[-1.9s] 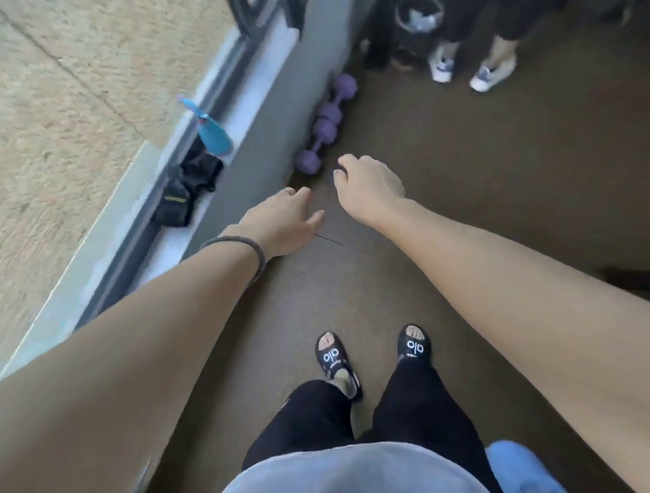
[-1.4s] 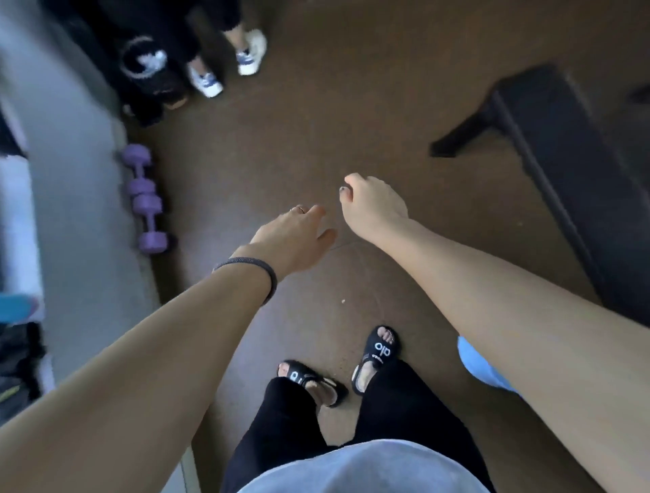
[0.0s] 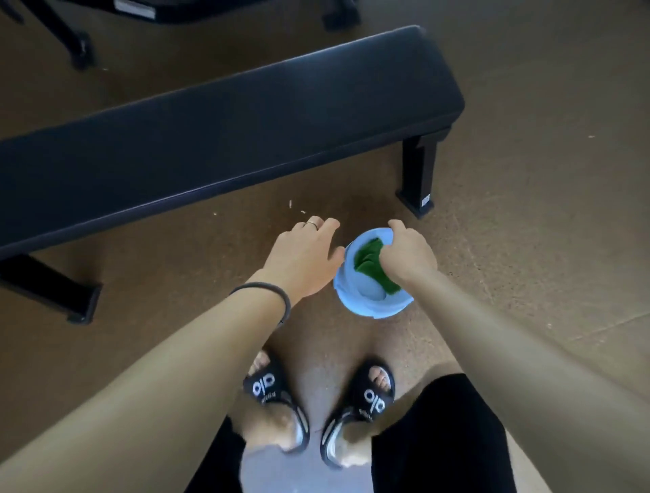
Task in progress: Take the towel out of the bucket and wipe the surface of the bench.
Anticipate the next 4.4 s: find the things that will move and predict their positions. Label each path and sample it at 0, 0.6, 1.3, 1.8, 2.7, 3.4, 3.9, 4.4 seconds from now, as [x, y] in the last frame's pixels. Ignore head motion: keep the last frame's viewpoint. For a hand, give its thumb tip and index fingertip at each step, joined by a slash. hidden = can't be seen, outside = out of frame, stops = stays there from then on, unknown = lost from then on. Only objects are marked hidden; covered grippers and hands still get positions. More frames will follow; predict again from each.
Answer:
green towel: [374, 265] [377, 266] [381, 175] [358, 112] [374, 102] [366, 110] [373, 119] [369, 111]
left hand: [342, 243]/[336, 219] [357, 231]/[358, 210] [325, 123]/[321, 115] [314, 126]/[312, 120] [314, 128]/[313, 121] [320, 120]/[316, 118] [369, 99]/[366, 74] [359, 100]/[356, 95]
right hand: [395, 246]/[394, 220] [379, 261]/[388, 252] [404, 130]/[404, 126] [339, 110]/[358, 91] [381, 92]/[393, 69] [374, 79]/[370, 65] [396, 118]/[396, 66] [389, 94]/[382, 91]

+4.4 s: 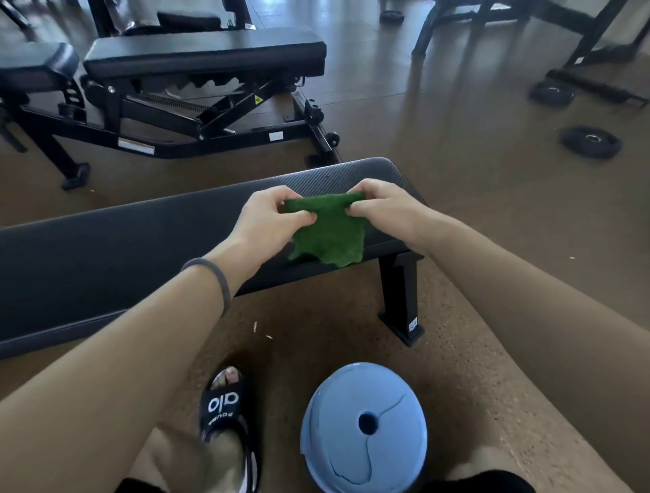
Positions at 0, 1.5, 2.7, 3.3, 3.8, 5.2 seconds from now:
green towel: [327, 227] [319, 187] [350, 204] [302, 194] [397, 200] [357, 228]
left hand: [315, 215]/[312, 210] [291, 237]/[278, 219] stops
right hand: [350, 210]/[343, 206] [320, 191]/[316, 176] [347, 208]/[344, 192] [317, 192]/[308, 180] [398, 208]/[399, 193] [335, 236]/[336, 218]

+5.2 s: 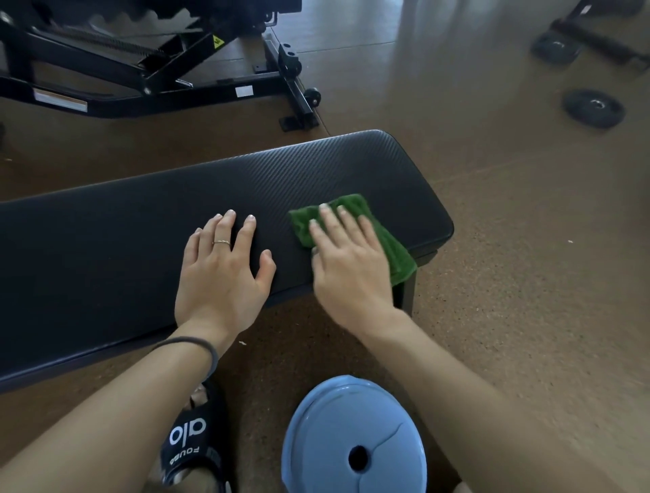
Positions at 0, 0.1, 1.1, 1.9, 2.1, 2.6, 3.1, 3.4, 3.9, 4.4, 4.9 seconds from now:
green towel: [350, 234] [347, 231] [306, 226] [207, 256] [132, 280] [139, 264] [118, 203] [243, 152] [245, 149] [205, 163] [161, 185]
left hand: [261, 250]/[243, 219] [261, 250]/[243, 219] [233, 253]/[229, 219] [84, 283]/[92, 242] [83, 283]/[92, 242] [83, 284]/[92, 241] [82, 282]/[92, 246] [84, 283]/[92, 247] [84, 282]/[94, 246] [83, 282]/[91, 245] [81, 278]/[89, 241]
right hand: [322, 247]/[322, 218] [332, 241]/[324, 214] [301, 239]/[304, 218] [171, 267]/[194, 240] [133, 298]/[145, 267] [140, 283]/[152, 252] [132, 208]/[134, 192] [229, 158]/[243, 157] [235, 156]/[247, 154] [205, 171]/[213, 158] [162, 199]/[171, 185]

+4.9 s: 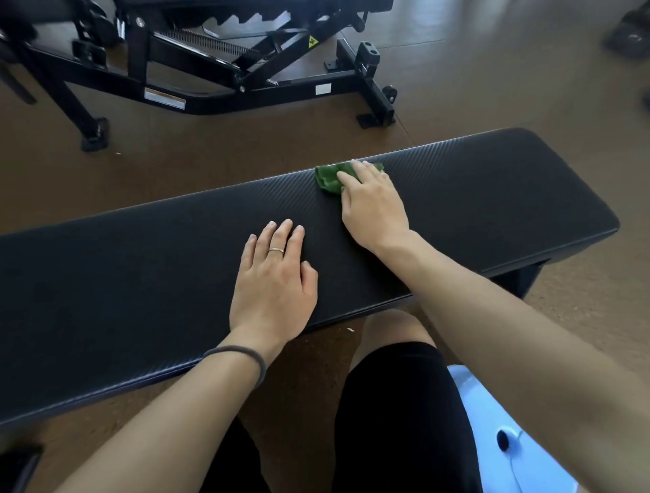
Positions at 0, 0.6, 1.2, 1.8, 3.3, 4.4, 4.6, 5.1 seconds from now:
green towel: [345, 178] [320, 203] [373, 237] [312, 263] [198, 230] [226, 222] [302, 177] [199, 210]
left hand: [304, 259]/[295, 227] [222, 295]/[218, 266] [222, 296]/[217, 265] [221, 296]/[216, 265] [142, 311]/[142, 281] [141, 310]/[142, 281] [141, 309]/[143, 281] [126, 310]/[132, 285]
right hand: [351, 191]/[348, 178] [315, 230]/[312, 208] [351, 261]/[353, 245] [304, 289]/[305, 265] [202, 253]/[195, 228] [258, 223]/[255, 204] [294, 205]/[297, 187] [208, 224]/[205, 204]

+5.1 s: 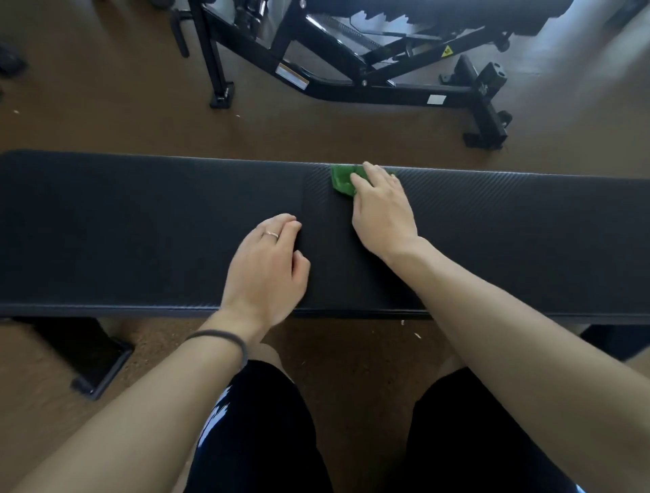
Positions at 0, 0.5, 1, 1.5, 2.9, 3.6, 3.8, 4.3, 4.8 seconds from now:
green towel: [355, 180] [289, 179] [225, 184] [357, 161] [251, 215] [250, 275] [165, 299] [186, 268] [104, 247]
left hand: [291, 247]/[292, 228] [184, 243]/[184, 230] [181, 245]/[185, 229] [180, 245]/[184, 231] [178, 246]/[187, 230] [140, 244]/[147, 230] [51, 259]/[55, 240] [29, 237]/[38, 227] [30, 244]/[36, 232]
right hand: [363, 194]/[359, 176] [298, 197]/[292, 179] [238, 199]/[229, 180] [350, 167]/[352, 173] [279, 240]/[269, 213] [279, 297]/[249, 272] [195, 308]/[156, 294] [188, 282]/[178, 255] [98, 276]/[106, 245]

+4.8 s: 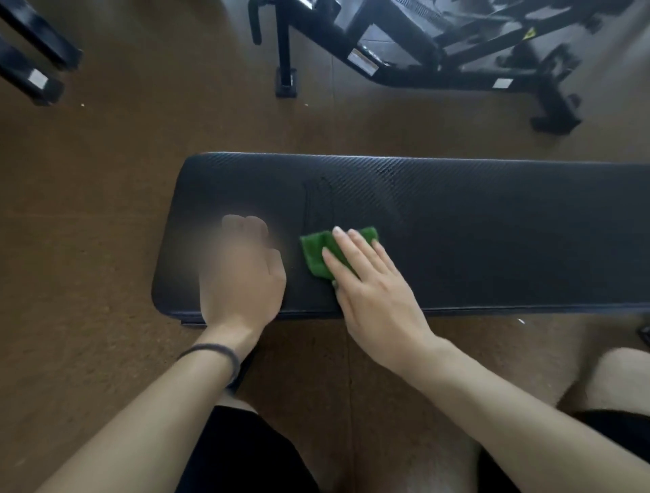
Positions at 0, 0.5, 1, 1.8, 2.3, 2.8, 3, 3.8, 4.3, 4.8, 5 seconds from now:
green towel: [336, 251] [282, 159] [334, 159] [337, 202] [283, 196] [455, 155] [353, 161] [329, 260] [304, 265] [262, 258] [226, 203]
left hand: [260, 250]/[260, 238] [259, 248]/[259, 237] [260, 250]/[262, 238] [258, 252]/[263, 239] [258, 250]/[260, 241] [258, 248]/[262, 244] [258, 250]/[262, 244] [256, 250]/[260, 245] [246, 241]/[257, 240] [166, 243]/[167, 225] [164, 244]/[163, 227]
right hand: [341, 280]/[331, 248] [300, 174]/[293, 160] [329, 180]/[333, 164] [347, 220]/[337, 202] [298, 211]/[287, 192] [470, 155]/[462, 164] [354, 181]/[351, 176] [347, 284]/[336, 267] [313, 290]/[304, 271] [275, 285]/[258, 259] [241, 224]/[227, 202]

